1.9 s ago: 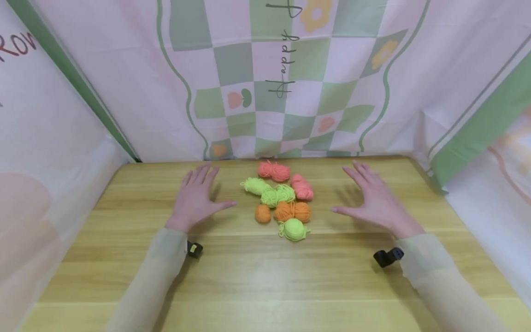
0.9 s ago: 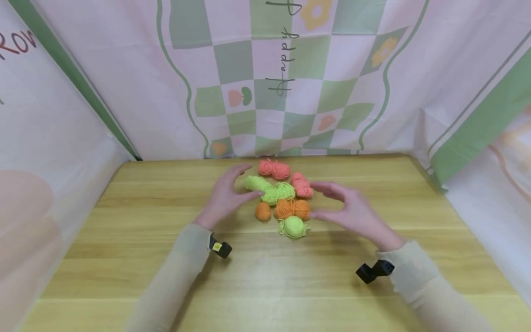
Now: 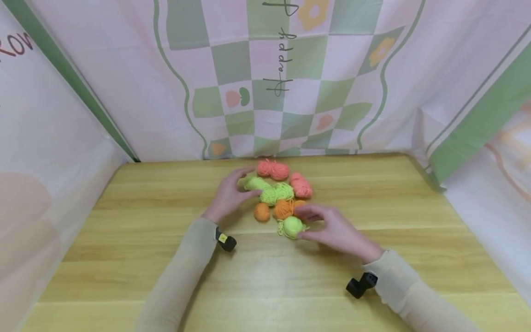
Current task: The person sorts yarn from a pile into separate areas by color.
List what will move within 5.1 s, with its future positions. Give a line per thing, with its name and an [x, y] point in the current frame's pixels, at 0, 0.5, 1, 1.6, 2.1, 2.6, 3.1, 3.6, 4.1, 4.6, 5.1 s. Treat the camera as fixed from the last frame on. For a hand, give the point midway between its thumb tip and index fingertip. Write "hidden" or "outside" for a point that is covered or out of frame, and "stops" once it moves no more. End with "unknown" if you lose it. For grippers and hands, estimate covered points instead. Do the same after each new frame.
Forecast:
round lime green yarn ball: [293, 227] [291, 230] [292, 230] [313, 218] [335, 212] [355, 202] [367, 190] [368, 184] [372, 174] stops
right hand: [306, 224] [301, 229] [301, 229] [322, 217] [344, 210] [366, 200] [379, 187] [381, 181] [383, 171] stops

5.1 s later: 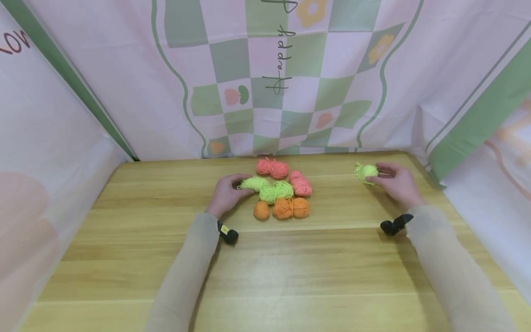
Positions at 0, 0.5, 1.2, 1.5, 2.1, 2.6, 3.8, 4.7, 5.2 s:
large lime green yarn skein: [276, 192] [276, 192] [276, 192] [276, 192] [276, 192] [276, 192] [272, 195] [277, 187] [286, 183]
right hand: [382, 170] [380, 159] [352, 158] [339, 164] [312, 176] [297, 181] [285, 193] [290, 188] [301, 183]

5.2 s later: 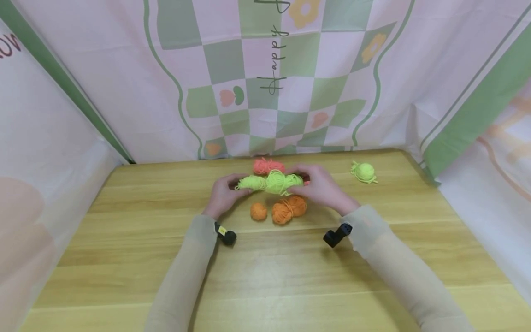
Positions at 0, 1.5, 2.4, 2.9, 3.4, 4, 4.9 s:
large lime green yarn skein: [283, 183] [341, 192] [375, 190] stops
small lime green yarn skein: [251, 183] [252, 183] [252, 183] [252, 181] [250, 173] [278, 174] [336, 200]
left hand: [261, 183] [261, 183] [261, 183] [261, 182] [259, 174] [285, 179] [342, 205]
right hand: [297, 183] [355, 192] [390, 188] stops

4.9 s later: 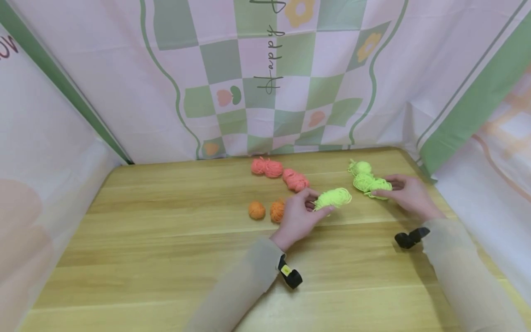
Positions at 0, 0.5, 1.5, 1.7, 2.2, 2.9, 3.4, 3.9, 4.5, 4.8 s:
small lime green yarn skein: [333, 198] [340, 202] [345, 175] [342, 177] [348, 176] stops
left hand: [339, 203] [347, 204] [353, 177] [353, 178] [358, 180] [341, 148] [322, 140] [286, 155] [260, 182] [259, 184]
right hand: [388, 185] [389, 185] [389, 186] [389, 186] [389, 187] [389, 186] [389, 186] [389, 186] [389, 183] [375, 171]

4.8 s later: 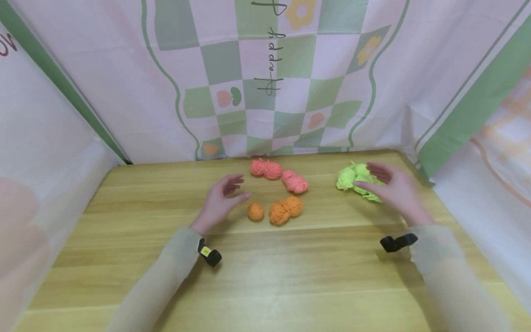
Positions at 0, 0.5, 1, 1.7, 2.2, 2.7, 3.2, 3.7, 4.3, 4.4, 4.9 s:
long coral pink yarn skein: [266, 169] [266, 169] [266, 169] [270, 171] [268, 172] [266, 171] [259, 167] [246, 166] [226, 169] [222, 170] [203, 171]
left hand: [258, 185] [258, 173] [265, 160] [280, 171] [279, 173] [275, 171] [268, 167] [254, 168] [234, 172] [230, 173] [210, 175]
right hand: [373, 173] [327, 174] [310, 178] stops

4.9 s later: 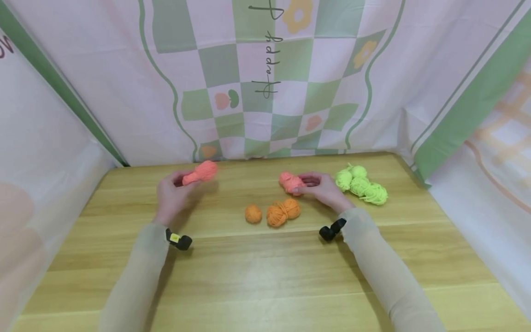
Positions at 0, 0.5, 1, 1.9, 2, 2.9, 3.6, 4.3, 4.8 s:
long coral pink yarn skein: [201, 173] [176, 175] [155, 180] [135, 193] stops
short coral pink yarn skein: [291, 184] [291, 183] [291, 184] [291, 183] [291, 183] [292, 183] [292, 183] [291, 169] [275, 164]
left hand: [208, 177] [184, 179] [162, 183] [142, 198] stops

